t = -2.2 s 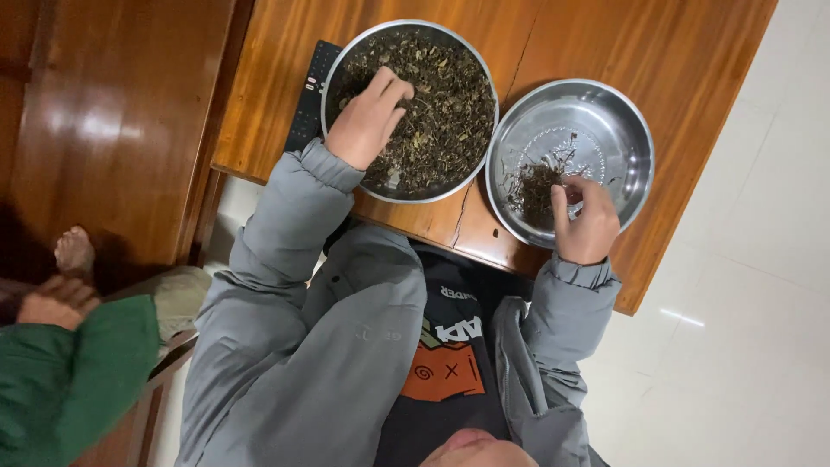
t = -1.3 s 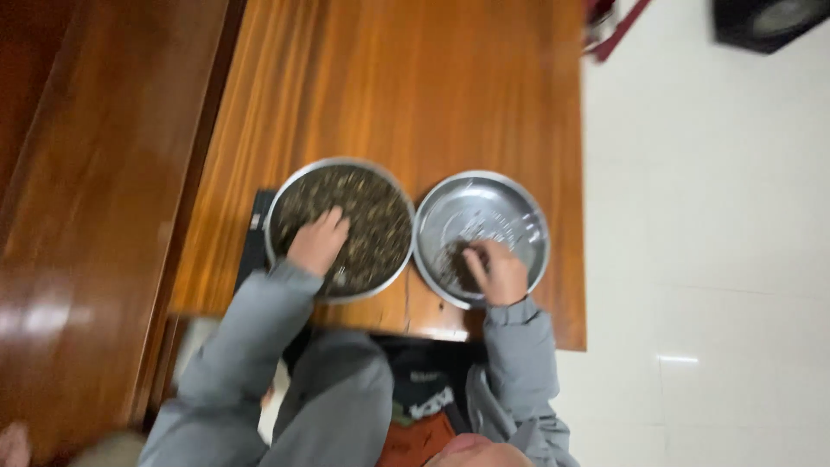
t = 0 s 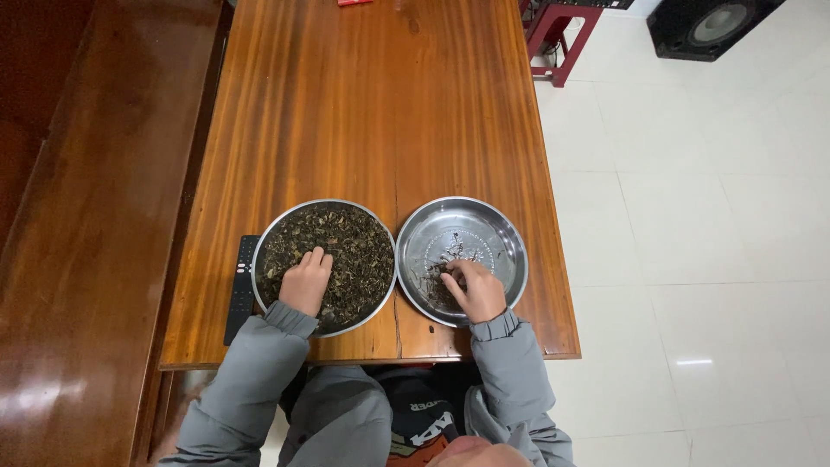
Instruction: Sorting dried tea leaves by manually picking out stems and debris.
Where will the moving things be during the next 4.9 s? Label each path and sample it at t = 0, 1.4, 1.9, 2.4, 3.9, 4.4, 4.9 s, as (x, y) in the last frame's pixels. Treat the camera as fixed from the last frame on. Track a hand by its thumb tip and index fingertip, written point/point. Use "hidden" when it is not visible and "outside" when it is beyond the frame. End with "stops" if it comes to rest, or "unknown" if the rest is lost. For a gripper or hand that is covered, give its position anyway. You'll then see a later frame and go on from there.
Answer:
thin dried tea stem: hidden hidden (356, 273) (438, 272) hidden hidden hidden
left hand: (319, 271)/(325, 257) (314, 283)/(317, 264) (349, 277)/(358, 281) (438, 278)/(436, 280) (337, 308)/(332, 282) (316, 274)/(320, 259) (308, 269)/(303, 268)
right hand: (445, 274)/(451, 268) (438, 277)/(443, 269) (416, 287)/(420, 276) (437, 280)/(438, 277) (439, 279)/(444, 272) stops

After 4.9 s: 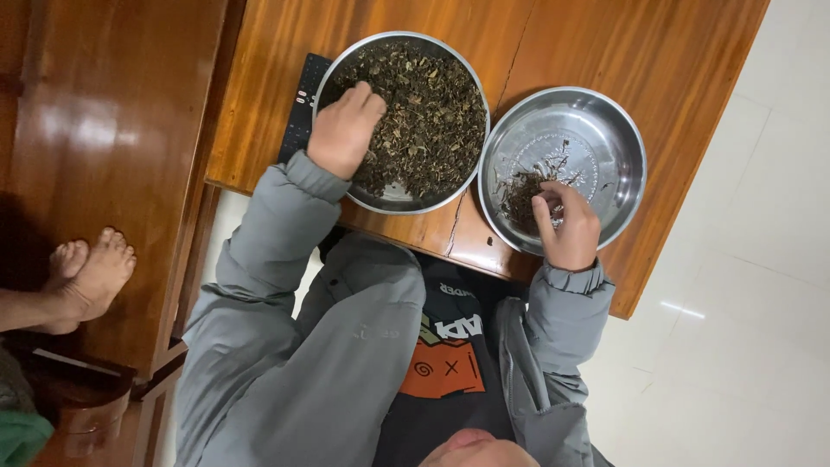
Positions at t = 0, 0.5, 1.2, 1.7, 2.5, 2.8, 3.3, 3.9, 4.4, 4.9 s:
thin dried tea stem: hidden hidden hidden hidden hidden hidden hidden (502, 169) (538, 178) (530, 185)
left hand: (381, 117)/(377, 114) (388, 121)/(379, 123) (489, 186)/(479, 184) (400, 112)/(396, 109) (400, 112)/(390, 111) (404, 116)/(394, 110) (403, 109)/(400, 99) (496, 178)/(494, 172) (528, 190)/(519, 183) (524, 187)/(525, 174)
right hand: (539, 194)/(545, 185) (536, 194)/(543, 186) (497, 190)/(496, 186) (553, 187)/(554, 184) (543, 186)/(547, 177) (539, 186)/(545, 176) (542, 183)/(545, 173) (518, 182)/(515, 174) (542, 188)/(530, 186) (538, 192)/(533, 190)

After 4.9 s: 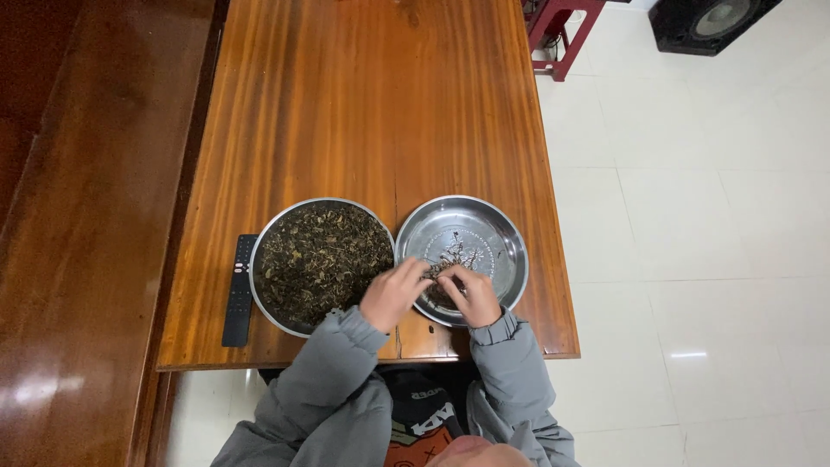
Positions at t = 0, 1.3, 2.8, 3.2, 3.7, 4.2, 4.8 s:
thin dried tea stem: hidden hidden hidden (368, 277) (423, 277) (455, 271) hidden
left hand: (433, 280)/(429, 270) (339, 267)/(331, 266) (353, 282)/(353, 275) (372, 282)/(366, 283) (424, 283)/(416, 283) (399, 274)/(392, 274) (353, 281)/(346, 282)
right hand: (440, 278)/(437, 278) (446, 278)/(448, 275) (439, 278)/(443, 271) (414, 285)/(416, 279) (424, 280)/(425, 280) (455, 272)/(460, 272) (451, 271)/(451, 270)

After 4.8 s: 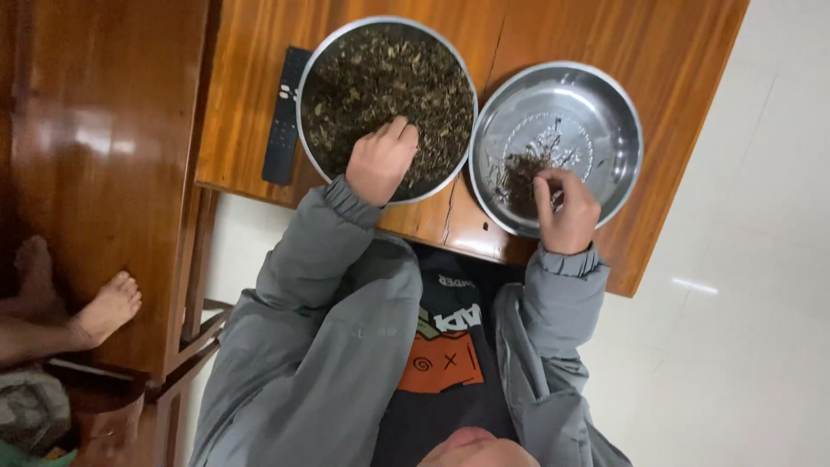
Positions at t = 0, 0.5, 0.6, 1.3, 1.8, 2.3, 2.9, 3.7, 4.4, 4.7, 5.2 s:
thin dried tea stem: hidden hidden hidden (437, 144) (495, 181) (509, 188) (548, 182) hidden hidden hidden hidden
left hand: (415, 146)/(407, 145) (438, 165)/(427, 156) (437, 165)/(428, 158) (435, 150)/(436, 143) (492, 188)/(485, 176) (507, 194)/(503, 179) (483, 225)/(484, 228) (407, 150)/(396, 146) (436, 119)/(435, 112) (442, 122)/(442, 107) (482, 141)/(496, 96)
right hand: (542, 174)/(543, 173) (542, 178)/(545, 175) (542, 175)/(543, 174) (493, 191)/(500, 181) (495, 189)/(497, 183) (516, 188)/(516, 191) (549, 179)/(553, 181) (539, 177)/(544, 177) (526, 186)/(536, 178) stops

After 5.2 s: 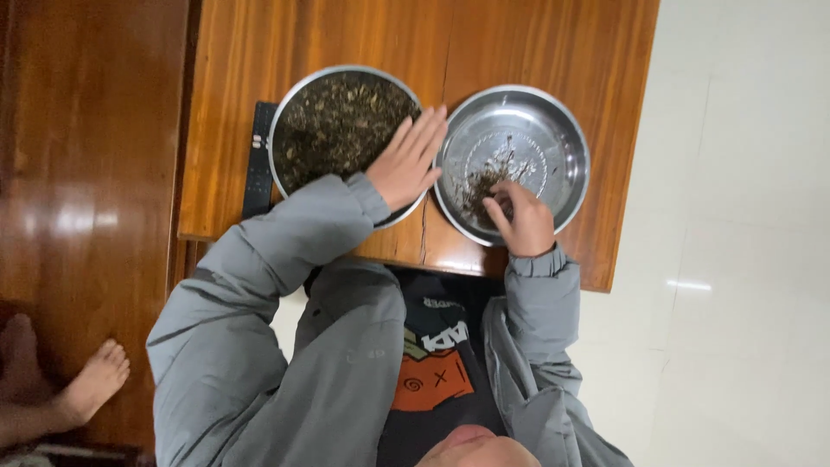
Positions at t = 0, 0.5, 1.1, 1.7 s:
left hand: (441, 164)/(447, 122) (432, 175)/(435, 132) (439, 151)/(429, 104) (428, 156)/(414, 107)

